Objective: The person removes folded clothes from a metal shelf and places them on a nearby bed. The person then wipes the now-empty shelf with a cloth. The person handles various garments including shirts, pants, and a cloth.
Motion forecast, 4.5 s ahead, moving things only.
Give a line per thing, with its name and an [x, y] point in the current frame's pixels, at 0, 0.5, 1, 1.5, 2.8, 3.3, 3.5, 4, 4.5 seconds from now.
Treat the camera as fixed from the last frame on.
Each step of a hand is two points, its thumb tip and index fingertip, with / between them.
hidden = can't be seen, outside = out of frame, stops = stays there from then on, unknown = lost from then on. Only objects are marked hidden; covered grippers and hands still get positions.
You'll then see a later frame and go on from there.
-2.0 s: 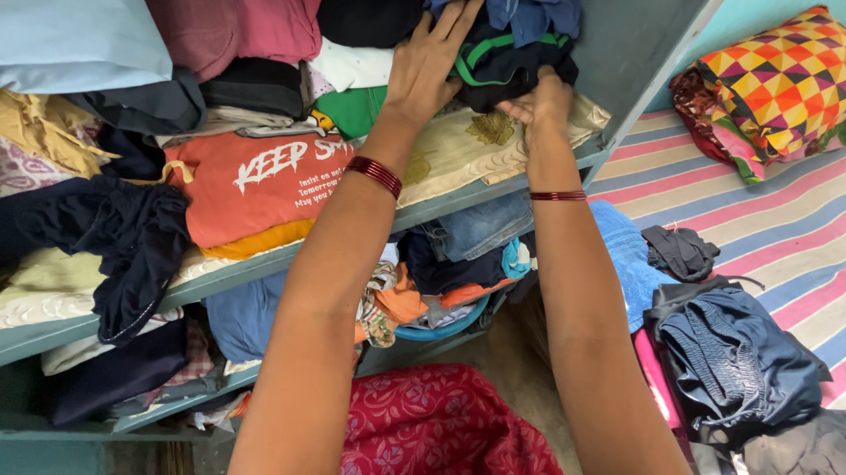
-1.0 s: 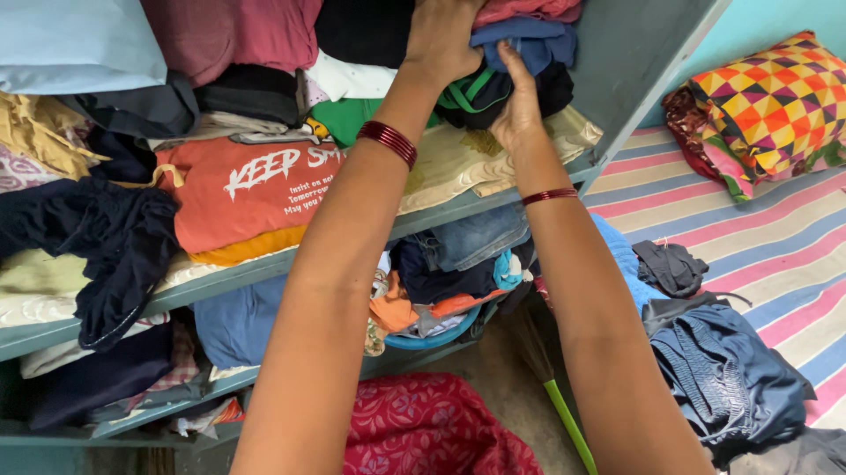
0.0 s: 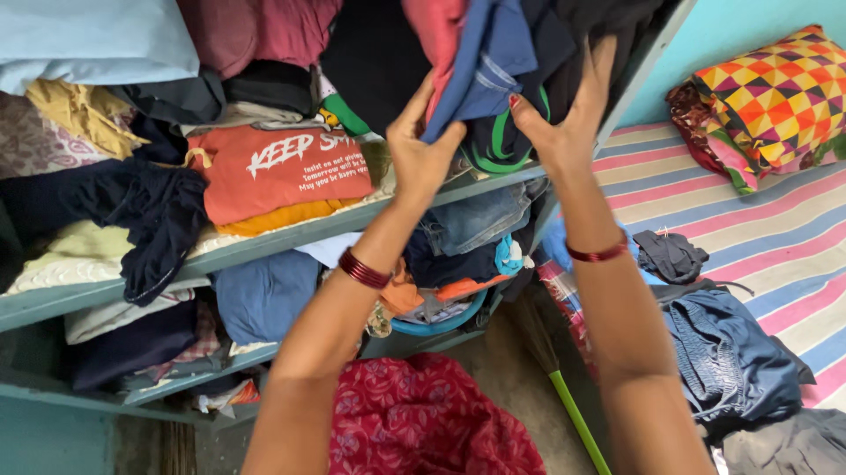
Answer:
stack of dark, blue and green-striped clothes: [509, 73] [499, 123] [579, 193] [702, 215] [673, 261] stops
loose black garment: [370, 66] [370, 66] [370, 66] [370, 66] [370, 66] [370, 66] [499, 123] [494, 151] [484, 199]
left hand: [459, 120]/[436, 67] [434, 181]/[453, 155] [466, 229]/[508, 211] [595, 230]/[634, 238] [577, 292]/[587, 293] [506, 161]/[475, 109] [485, 132]/[422, 41] [475, 120]/[436, 112] [476, 168]/[468, 143]
right hand: [512, 100]/[578, 26] [560, 89]/[566, 18] [618, 217]/[591, 188] [668, 254]/[670, 217] [569, 278]/[561, 255] [530, 260]/[520, 248] [519, 273]/[510, 262] [509, 289]/[507, 270] [510, 241]/[559, 206]

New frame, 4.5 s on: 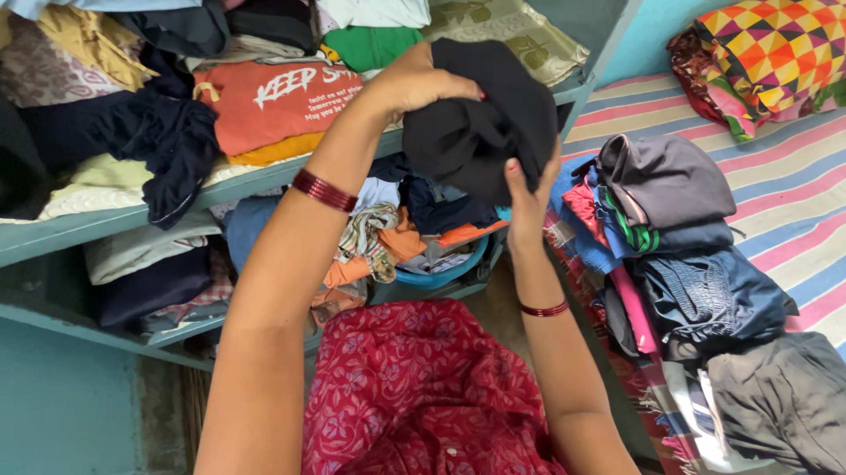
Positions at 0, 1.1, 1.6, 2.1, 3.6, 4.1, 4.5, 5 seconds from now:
loose black garment: [482, 121] [520, 213] [579, 257] [821, 337] [800, 374] [835, 381] stops
left hand: [475, 93]/[466, 73] [478, 251]/[507, 229] [532, 317]/[556, 310] [608, 343]/[628, 343] [695, 389]/[737, 361] [625, 282]/[657, 243] [401, 99]/[405, 68] [355, 91]/[344, 74]
right hand: [508, 165]/[551, 135] [538, 235]/[520, 210] [622, 257]/[613, 250] outside [783, 349]/[812, 348] [606, 257]/[619, 236] [452, 157]/[449, 130] [371, 77]/outside

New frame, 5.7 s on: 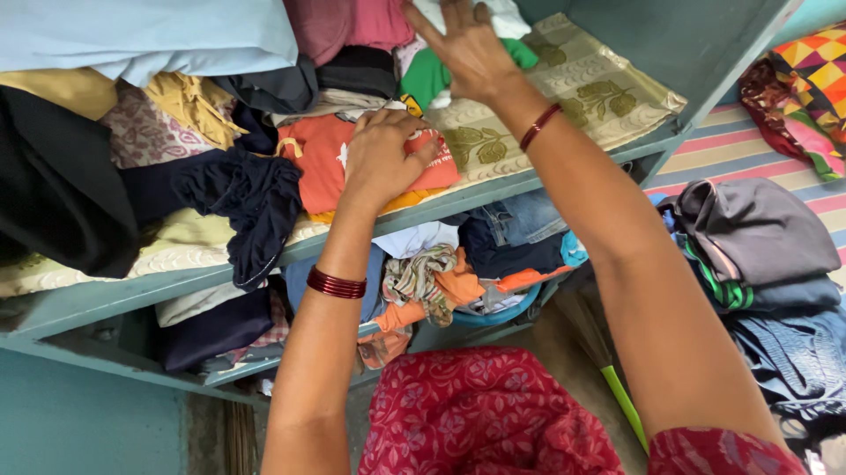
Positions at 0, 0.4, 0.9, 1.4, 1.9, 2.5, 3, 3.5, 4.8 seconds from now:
stack of white, lilac and green clothes: [469, 37] [529, 52] [604, 152] [716, 249] outside [840, 362] [833, 339] outside [789, 359]
orange printed T-shirt bundle: [344, 161] [344, 161] [344, 161] [344, 161] [344, 161] [344, 161] [344, 161] [344, 161] [369, 152]
left hand: [434, 146]/[425, 131] [451, 148]/[451, 140] [495, 182]/[561, 172] [604, 229]/[652, 221] [750, 293]/[765, 296] [750, 340]/[729, 304] [766, 406]/[811, 374] [736, 394]/[762, 365] [312, 125]/[314, 110]
right hand: [453, 79]/outside [545, 78]/outside [628, 213]/[632, 154] [723, 319]/[735, 278] outside outside outside [784, 354]/outside [441, 149]/[439, 124]

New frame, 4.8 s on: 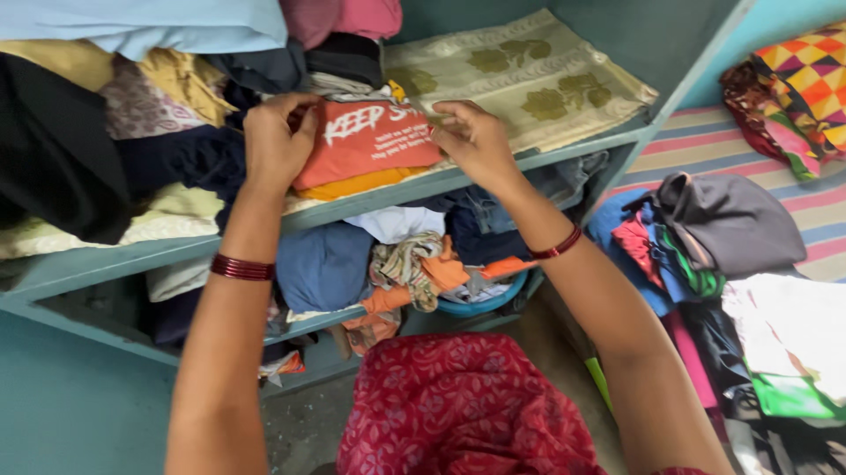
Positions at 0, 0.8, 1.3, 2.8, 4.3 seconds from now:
orange printed T-shirt bundle: [368, 142] [360, 141] [429, 179] [306, 255] [289, 261]
stack of pink, beige and black clothes: [344, 46] [344, 46] [344, 46] [344, 46] [328, 62]
left hand: [314, 109]/[316, 94] [285, 88]/[293, 81] [275, 88]/[283, 82] [266, 223]/[266, 217] [318, 100]/[312, 113]
right hand: [435, 135]/[434, 112] [376, 119]/[373, 106] [458, 188]/[473, 162] [418, 300]/[413, 286] [336, 89]/[287, 1]

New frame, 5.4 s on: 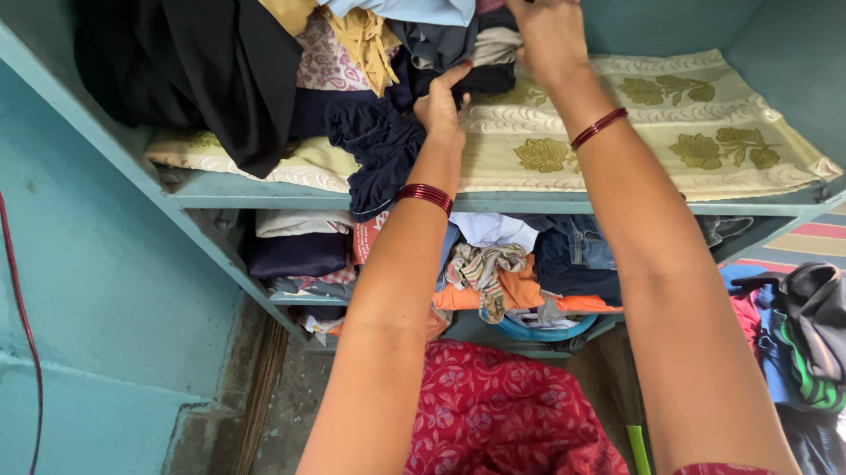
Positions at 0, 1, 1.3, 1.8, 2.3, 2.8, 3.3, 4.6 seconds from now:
stack of pink, beige and black clothes: [492, 46] [580, 104] [597, 121] [595, 117] [610, 122] [739, 190] outside outside
left hand: [462, 67]/[457, 75] [534, 178]/[531, 172] [558, 201]/[547, 189] [559, 175]/[561, 174] [551, 158]/[559, 151] [704, 216]/[703, 145] outside outside
right hand: [523, 44]/outside [636, 135]/[615, 82] [677, 178]/[655, 127] [757, 120]/[784, 51] [724, 62]/[698, 44] [804, 221]/[816, 183] outside outside

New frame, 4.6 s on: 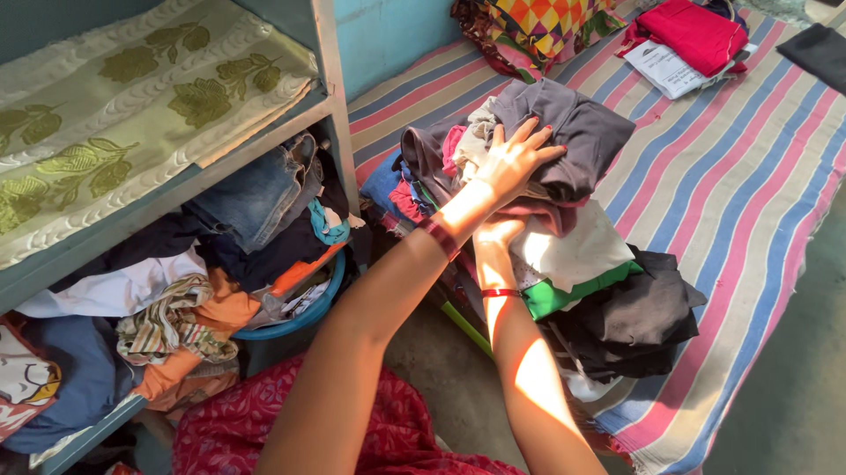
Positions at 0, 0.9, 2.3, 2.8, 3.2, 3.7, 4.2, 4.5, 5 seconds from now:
stack of pink, beige and black clothes: [542, 152] [537, 155] [138, 299] stops
light blue folded shirt: outside outside outside outside outside outside outside outside [157, 251]
left hand: [541, 173]/[562, 147] [507, 198]/[540, 141] outside outside outside outside outside outside [110, 357]/[85, 328]
right hand: [513, 178]/[517, 162] [580, 226]/[591, 220] [163, 348]/[145, 351] outside unknown

